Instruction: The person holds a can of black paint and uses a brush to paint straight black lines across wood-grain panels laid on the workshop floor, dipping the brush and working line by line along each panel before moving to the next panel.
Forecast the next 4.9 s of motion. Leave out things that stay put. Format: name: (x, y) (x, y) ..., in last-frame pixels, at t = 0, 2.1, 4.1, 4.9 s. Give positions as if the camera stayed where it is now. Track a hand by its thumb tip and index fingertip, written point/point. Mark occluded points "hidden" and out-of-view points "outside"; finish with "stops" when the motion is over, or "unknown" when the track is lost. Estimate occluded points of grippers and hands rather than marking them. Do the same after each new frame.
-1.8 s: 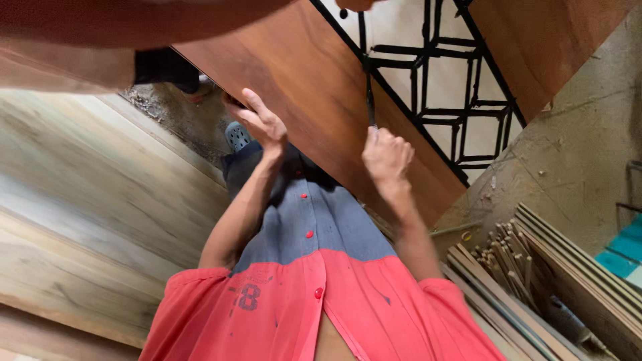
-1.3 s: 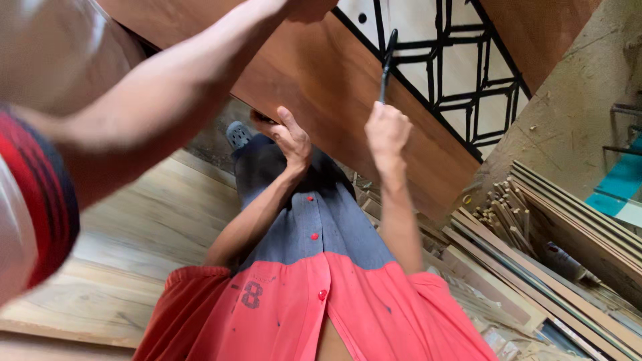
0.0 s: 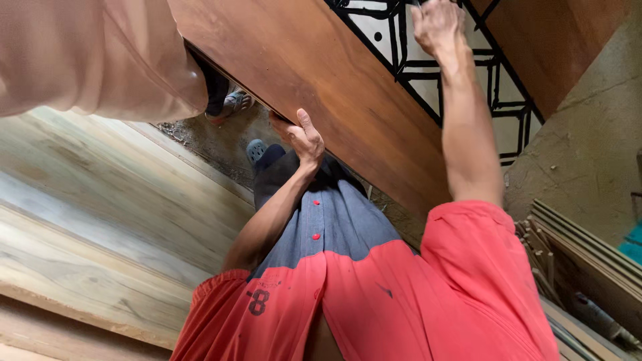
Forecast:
left hand: (302, 110)/(271, 109) (242, 130)/(225, 119) (373, 95)/(363, 75) (252, 93)/(215, 89)

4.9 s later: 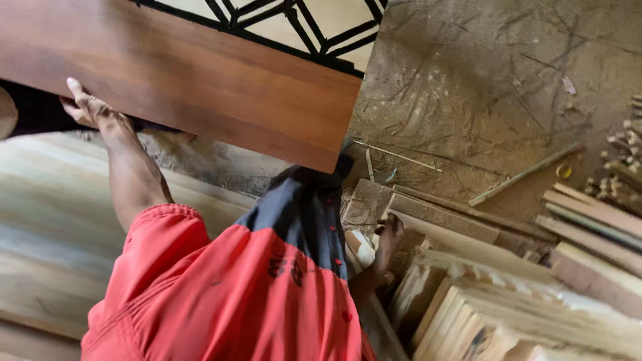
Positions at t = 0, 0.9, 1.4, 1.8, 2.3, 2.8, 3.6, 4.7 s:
left hand: (64, 71)/(52, 83) (218, 72)/(184, 74) outside outside (285, 30)/(267, 45) (269, 16)/(241, 50) outside/(256, 47) outside/(261, 56)
right hand: (399, 218)/(391, 218) (474, 95)/(469, 102) outside outside outside outside outside outside

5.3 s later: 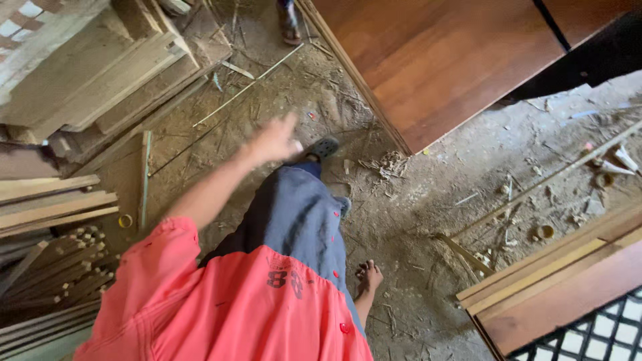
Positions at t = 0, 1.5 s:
left hand: (294, 147)/(287, 124) (347, 203)/(352, 189)
right hand: (372, 250)/(366, 253) (319, 270)/(309, 275)

